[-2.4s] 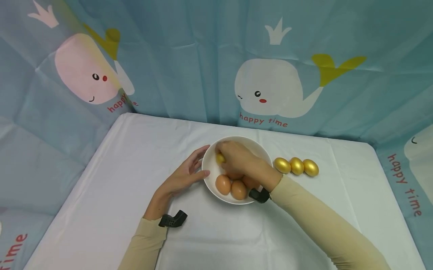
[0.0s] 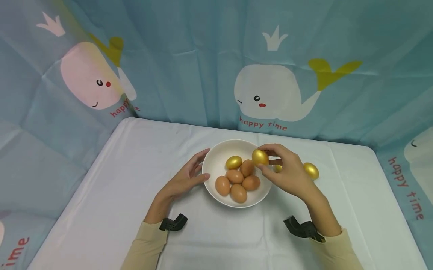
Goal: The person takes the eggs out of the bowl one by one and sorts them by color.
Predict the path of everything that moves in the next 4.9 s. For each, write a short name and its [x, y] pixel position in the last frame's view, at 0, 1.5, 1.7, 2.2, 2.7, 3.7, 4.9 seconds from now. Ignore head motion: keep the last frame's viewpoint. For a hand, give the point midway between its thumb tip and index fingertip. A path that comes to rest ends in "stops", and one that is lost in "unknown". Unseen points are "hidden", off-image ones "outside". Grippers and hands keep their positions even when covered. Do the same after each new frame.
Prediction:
golden egg: [260, 157] [321, 161] [325, 162] [330, 168] [328, 171] [326, 173] [324, 172]
right hand: [256, 159] [317, 160] [322, 161] [328, 166] [326, 168] [323, 171] [323, 166]

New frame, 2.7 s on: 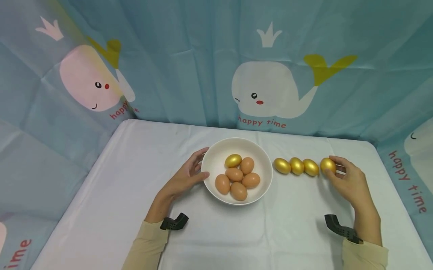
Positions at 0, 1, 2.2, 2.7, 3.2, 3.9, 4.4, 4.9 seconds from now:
right hand: [325, 164] [322, 167] [323, 162] [305, 156] [275, 146] [251, 145] [236, 151] [227, 152]

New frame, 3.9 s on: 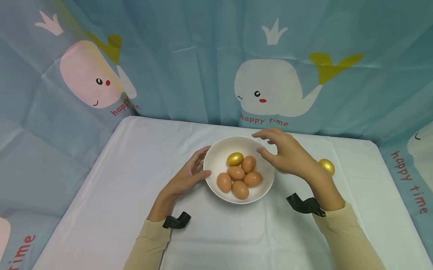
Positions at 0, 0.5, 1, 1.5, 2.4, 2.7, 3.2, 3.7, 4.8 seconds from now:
golden egg: [235, 159] [235, 159] [235, 159] [235, 159] [231, 161] [231, 161] [231, 159] [234, 151] [263, 145]
right hand: [253, 144] [238, 150] [229, 151] [226, 156] [226, 161] [226, 162] [225, 161] [228, 155] [259, 146]

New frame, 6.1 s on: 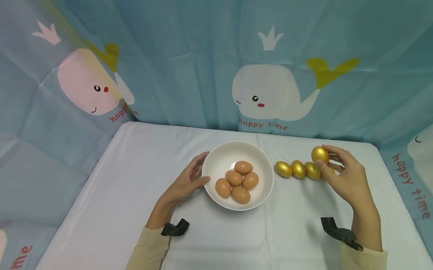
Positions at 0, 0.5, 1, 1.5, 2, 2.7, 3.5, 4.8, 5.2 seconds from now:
golden egg: [320, 156] [338, 159] [348, 167] [344, 173] stops
right hand: [317, 156] [338, 159] [348, 166] [343, 170] [342, 170] [345, 167] [328, 152] [234, 160] [231, 162]

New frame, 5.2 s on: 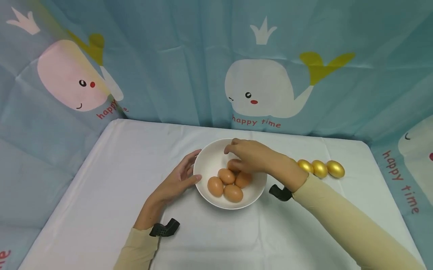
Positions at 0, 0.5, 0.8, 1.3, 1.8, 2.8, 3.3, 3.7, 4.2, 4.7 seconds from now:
brown egg: [235, 165] [234, 164] [233, 164] [231, 163] [230, 160] [281, 172] [283, 181] [283, 186] stops
right hand: [224, 160] [225, 166] [225, 167] [222, 168] [223, 165] [276, 172] [278, 182] [278, 186] stops

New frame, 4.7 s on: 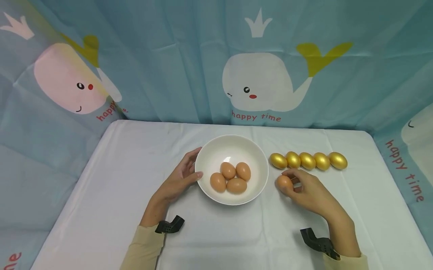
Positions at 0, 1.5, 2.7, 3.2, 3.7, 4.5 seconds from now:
right hand: [278, 183] [278, 171] [226, 156] [219, 165] [219, 169] [215, 171]

